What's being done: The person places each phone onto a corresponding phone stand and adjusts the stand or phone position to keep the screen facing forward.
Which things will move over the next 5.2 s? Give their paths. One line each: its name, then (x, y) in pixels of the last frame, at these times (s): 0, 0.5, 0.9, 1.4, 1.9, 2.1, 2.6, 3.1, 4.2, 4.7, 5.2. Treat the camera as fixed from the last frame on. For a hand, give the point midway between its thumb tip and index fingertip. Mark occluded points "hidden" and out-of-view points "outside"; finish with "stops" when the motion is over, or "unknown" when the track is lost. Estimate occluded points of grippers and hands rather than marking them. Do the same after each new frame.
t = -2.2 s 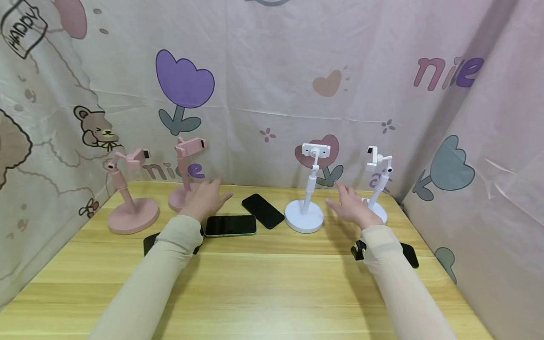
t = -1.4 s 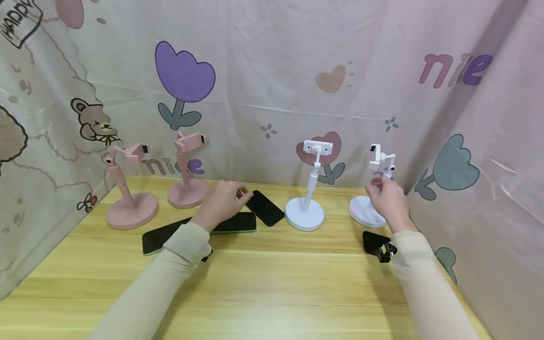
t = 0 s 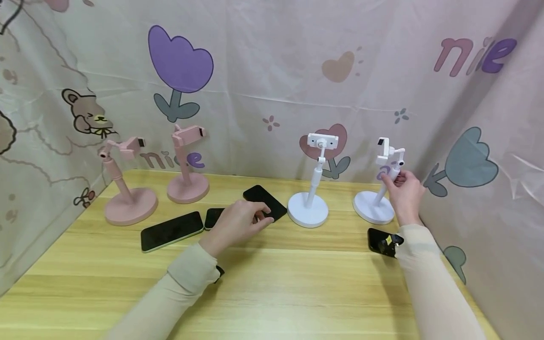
white phone stand: (385, 184) (385, 184) (382, 185) (378, 190) (370, 193) (368, 195) (363, 199) (360, 207) (353, 223) (338, 228) (320, 227)
right hand: (388, 173) (388, 173) (387, 174) (382, 176) (374, 181) (371, 183) (365, 191) (361, 196) (353, 210) (338, 216) (317, 215)

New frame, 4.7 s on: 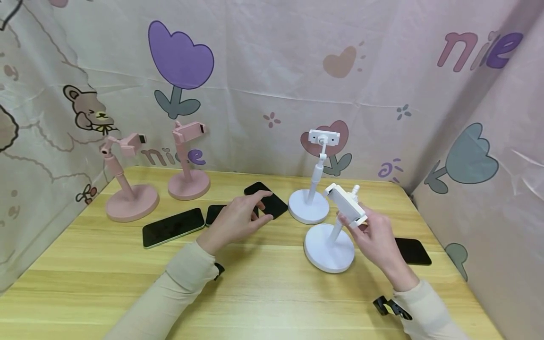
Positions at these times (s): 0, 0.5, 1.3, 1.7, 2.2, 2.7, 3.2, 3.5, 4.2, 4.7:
white phone stand: (339, 225) (321, 224) (297, 218) stops
black smartphone: (410, 251) (410, 251) (410, 251) (410, 251) (410, 251) (410, 251) (410, 251) (410, 251) (392, 247) (390, 246)
left hand: (267, 207) (267, 207) (262, 199) (263, 198) (264, 198) (265, 195) (270, 191) (272, 190) (281, 192) (284, 192)
right hand: (339, 213) (318, 213) (293, 203) (290, 201) (292, 204) (302, 205) (303, 207) (318, 221) (384, 254) (386, 251)

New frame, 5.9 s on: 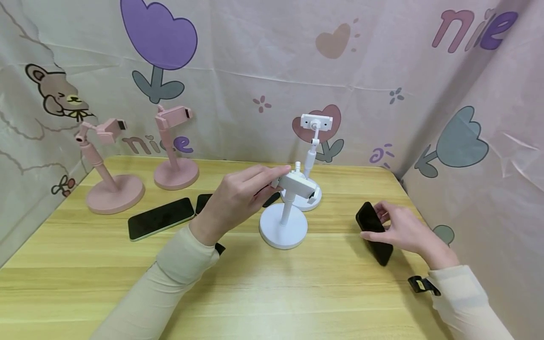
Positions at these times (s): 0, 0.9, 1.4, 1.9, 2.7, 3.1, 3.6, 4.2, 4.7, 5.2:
black smartphone: (374, 233) (360, 222) (358, 219) (357, 217) (356, 211) (350, 209) (348, 203) (349, 194) (342, 192) (328, 188)
right hand: (364, 226) (355, 215) (356, 212) (354, 212) (356, 204) (350, 201) (349, 191) (349, 176) (341, 172) (327, 169)

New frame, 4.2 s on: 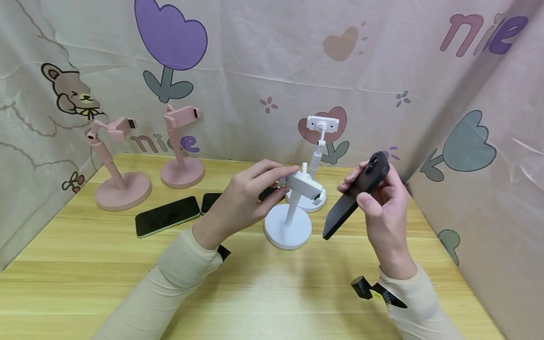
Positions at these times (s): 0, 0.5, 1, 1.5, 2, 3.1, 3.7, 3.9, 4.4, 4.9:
black smartphone: (356, 195) (351, 192) (338, 188) (330, 181) (333, 172) (340, 158) (339, 165) stops
right hand: (355, 178) (348, 173) (334, 170) (332, 157) (342, 149) (357, 144) (354, 154) (351, 155) (346, 157) (340, 160)

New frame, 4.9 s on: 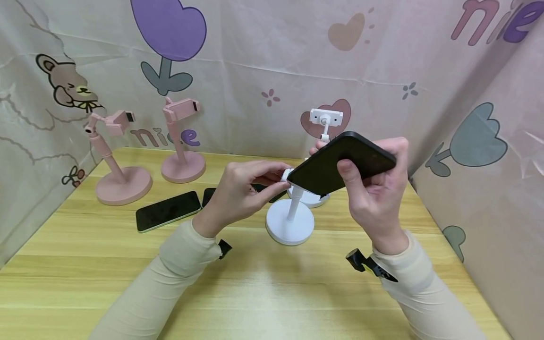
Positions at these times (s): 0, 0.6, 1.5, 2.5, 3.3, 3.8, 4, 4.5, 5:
black smartphone: (341, 163) (337, 164) (335, 166) (334, 171) (333, 177) (330, 178) (324, 182) stops
right hand: (345, 157) (340, 158) (337, 157) (332, 164) (334, 177) (324, 179) (317, 185) stops

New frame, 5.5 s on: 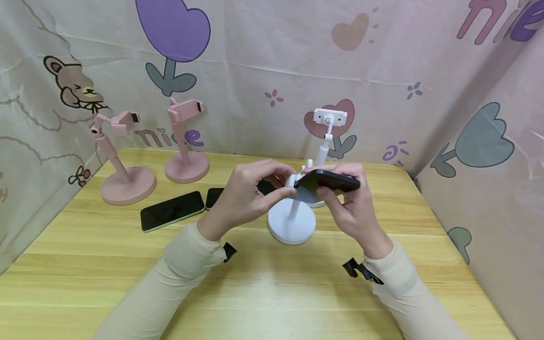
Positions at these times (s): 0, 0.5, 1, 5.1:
white phone stand: (295, 205) (295, 205) (296, 206) (346, 201)
black smartphone: (326, 184) (324, 182) (326, 184) (391, 178)
left hand: (291, 187) (292, 185) (293, 186) (275, 170)
right hand: (321, 181) (321, 180) (319, 173) (349, 189)

